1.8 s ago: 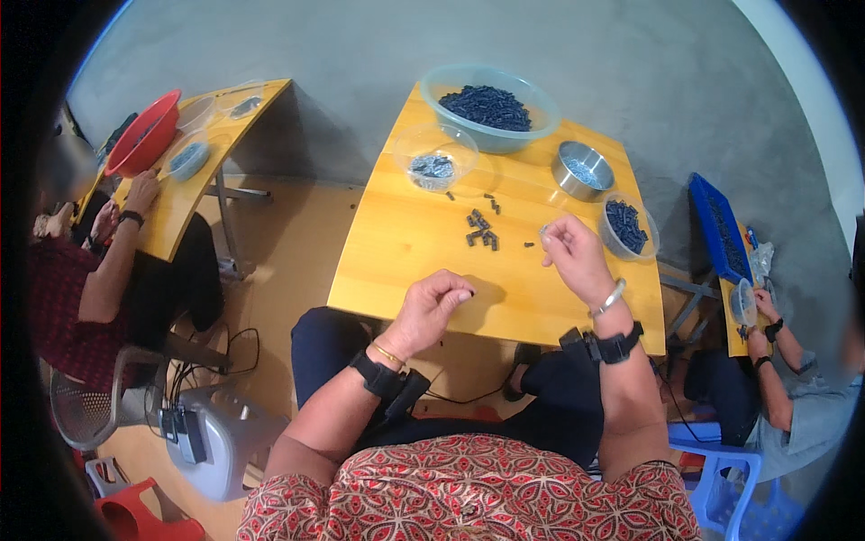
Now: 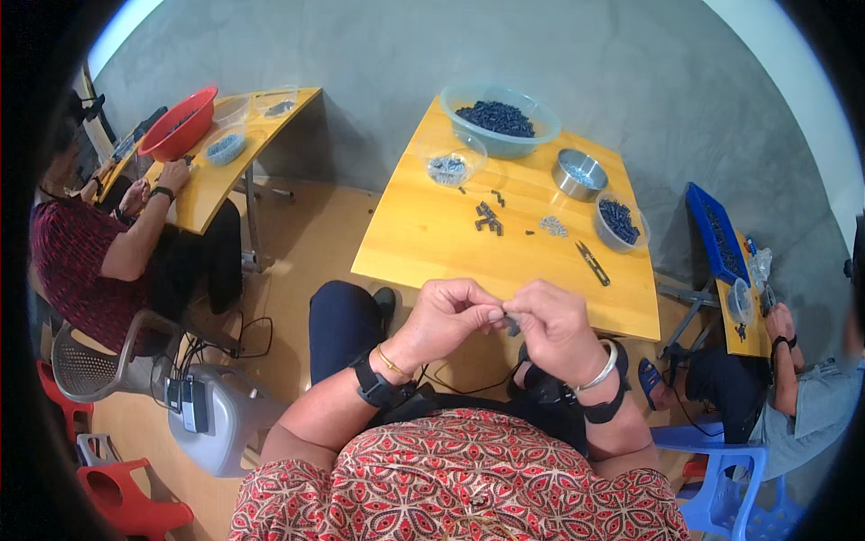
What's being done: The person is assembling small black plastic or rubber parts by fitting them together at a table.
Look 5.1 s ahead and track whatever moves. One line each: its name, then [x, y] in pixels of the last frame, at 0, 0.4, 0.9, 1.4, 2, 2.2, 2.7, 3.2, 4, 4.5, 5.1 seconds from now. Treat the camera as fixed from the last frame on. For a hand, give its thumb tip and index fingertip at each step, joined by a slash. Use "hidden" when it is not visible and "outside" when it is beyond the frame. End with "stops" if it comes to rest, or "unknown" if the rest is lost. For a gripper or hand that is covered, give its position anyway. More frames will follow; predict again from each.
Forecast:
black plastic sleeve: hidden hidden [476, 277] [472, 272] [495, 283] [496, 283] [496, 286] [496, 293] [491, 284] [500, 278] hidden
small black plastic plug: [530, 233] [530, 233] hidden hidden [516, 286] [517, 285] [508, 286] [502, 293] hidden hidden hidden
left hand: [494, 314]/[496, 314] [495, 311]/[497, 315] [465, 280]/[473, 277] [460, 274]/[470, 270] [482, 282]/[493, 278] [484, 283]/[496, 279] [483, 285]/[495, 284] [483, 290]/[491, 290] [475, 280]/[485, 278] [495, 282]/[498, 277] [488, 291]/[489, 288]
right hand: [522, 312]/[515, 308] [513, 307]/[506, 306] [523, 234]/[528, 226] [523, 248]/[524, 246] [526, 278]/[521, 282] [527, 278]/[522, 281] [514, 281]/[514, 284] [509, 290]/[512, 294] [499, 292]/[497, 284] [504, 287]/[504, 285] [503, 251]/[497, 249]

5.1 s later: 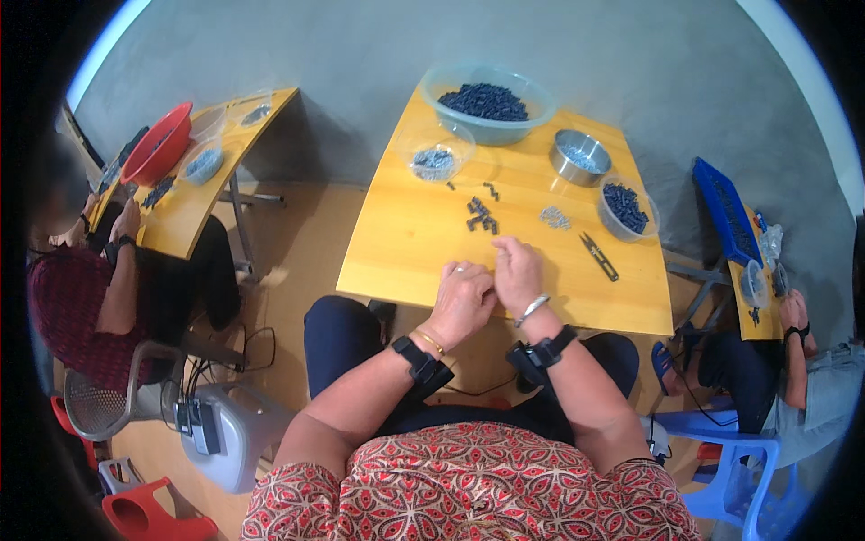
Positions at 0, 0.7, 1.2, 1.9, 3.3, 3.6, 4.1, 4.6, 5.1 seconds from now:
left hand: [487, 296]/[487, 293] [481, 295]/[481, 298] [489, 297]/[487, 299] [490, 299]/[488, 300] [486, 279]/[498, 290] [490, 280]/[500, 289] [469, 279]/[479, 281] [459, 272]/[466, 271] [464, 278]/[468, 274]
right hand: [500, 251]/[494, 248] [489, 265]/[489, 272] [497, 263]/[492, 267] [498, 255]/[496, 260] [514, 276]/[510, 272] [521, 281]/[518, 275] [620, 218]/[622, 211] [550, 228]/[552, 225] [540, 227]/[544, 223]

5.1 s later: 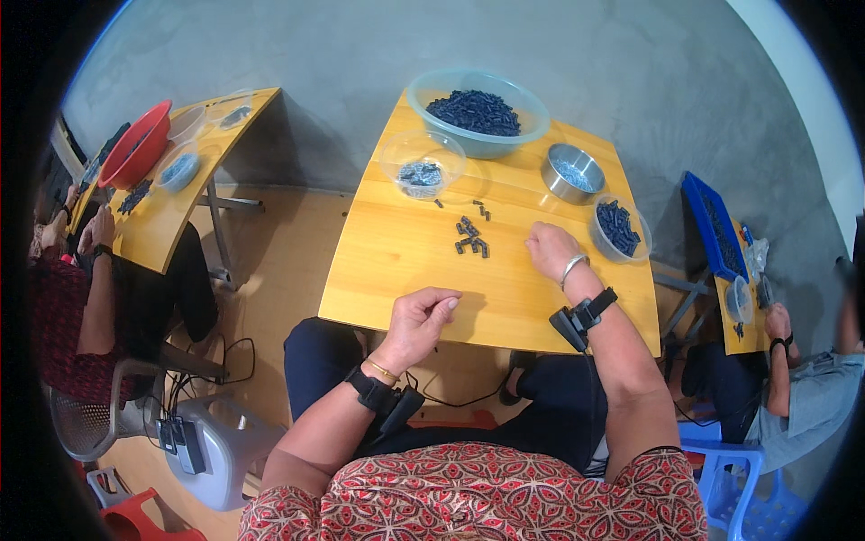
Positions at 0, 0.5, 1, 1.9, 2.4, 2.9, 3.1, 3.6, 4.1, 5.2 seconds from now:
black plastic sleeve: [485, 252] [485, 252] [485, 252] [485, 252] [485, 252] [476, 288] [470, 307] [483, 307] [498, 383] [508, 410]
right hand: [530, 246]/[534, 243] [528, 246]/[529, 242] [542, 249]/[540, 244] [515, 249]/[513, 245] [495, 253]/[490, 247] [486, 290]/[480, 284] [484, 313]/[476, 307] [504, 317]/[497, 313] [542, 358]/[533, 348] [532, 379]/[534, 376]

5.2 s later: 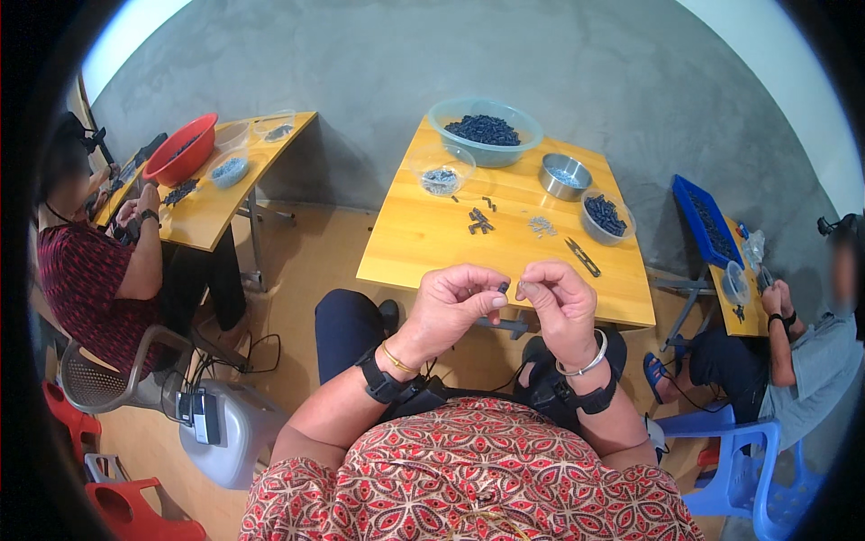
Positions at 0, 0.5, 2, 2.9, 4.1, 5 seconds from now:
black plastic sleeve: [503, 287] [503, 295] [456, 276] [481, 275] [493, 299] [499, 288]
small black plastic plug: [493, 210] [493, 210] [499, 218] [502, 273] [499, 298] [506, 287]
left hand: [498, 302]/[503, 286] [497, 308]/[501, 300] [451, 278]/[455, 277] [472, 281]/[481, 274] [483, 299]/[491, 296] [489, 292]/[497, 285]
right hand: [524, 287]/[525, 282] [518, 297]/[513, 295] [499, 213]/[502, 210] [511, 270]/[510, 266] [501, 299]/[506, 300] [508, 290]/[510, 279]

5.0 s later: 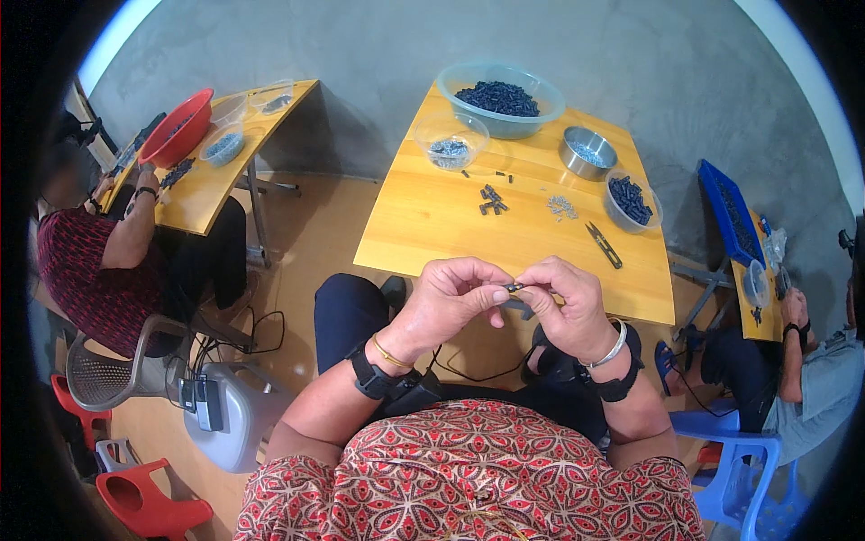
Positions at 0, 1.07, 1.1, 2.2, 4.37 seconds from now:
black plastic sleeve: [511, 288] [508, 268] [507, 267] [496, 248] [508, 255]
left hand: [500, 294]/[508, 285] [500, 274]/[502, 271] [500, 275]/[502, 271] [484, 248]/[493, 244] [498, 261]/[504, 263]
right hand: [522, 292]/[524, 280] [519, 234]/[515, 229] [522, 233]/[518, 228] [505, 260]/[506, 258] [516, 269]/[513, 268]

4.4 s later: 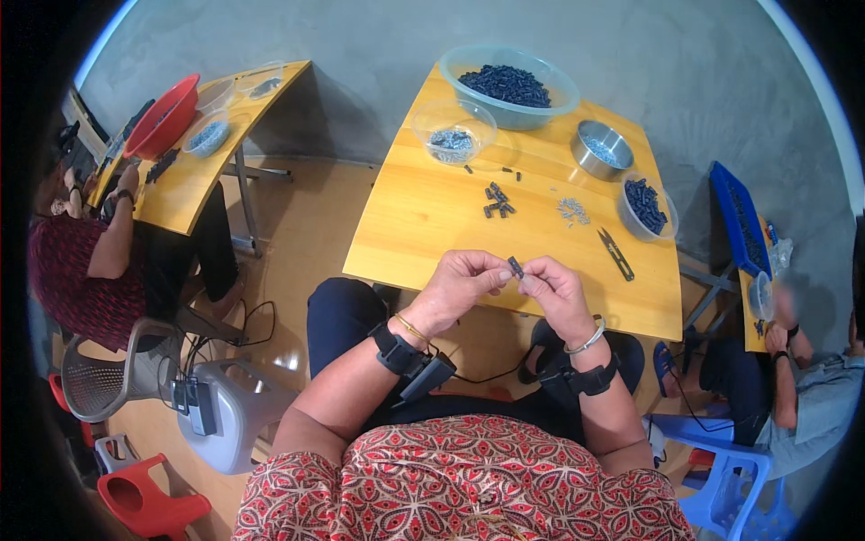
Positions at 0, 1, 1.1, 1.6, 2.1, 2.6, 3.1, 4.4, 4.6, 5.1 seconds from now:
black plastic sleeve: [515, 266] [506, 269] [507, 270] [511, 274] [507, 266] [501, 257] [495, 248] [522, 276] [522, 275] hidden
left hand: [504, 274]/[509, 276] [501, 270]/[506, 270] [500, 270]/[503, 272] [505, 278]/[508, 270] [502, 288]/[498, 288] [505, 286]/[499, 287] [497, 258]/[492, 267] [510, 290]/[517, 278] [510, 289]/[516, 275] [488, 272]/[494, 268]
right hand: [522, 283]/[519, 281] [515, 282]/[516, 280] [516, 282]/[518, 281] [518, 285]/[518, 283] [511, 233]/[508, 228] [512, 236]/[508, 229] [521, 249]/[519, 241] [532, 288]/[534, 276] [537, 287]/[541, 271] [649, 223]/[652, 215]

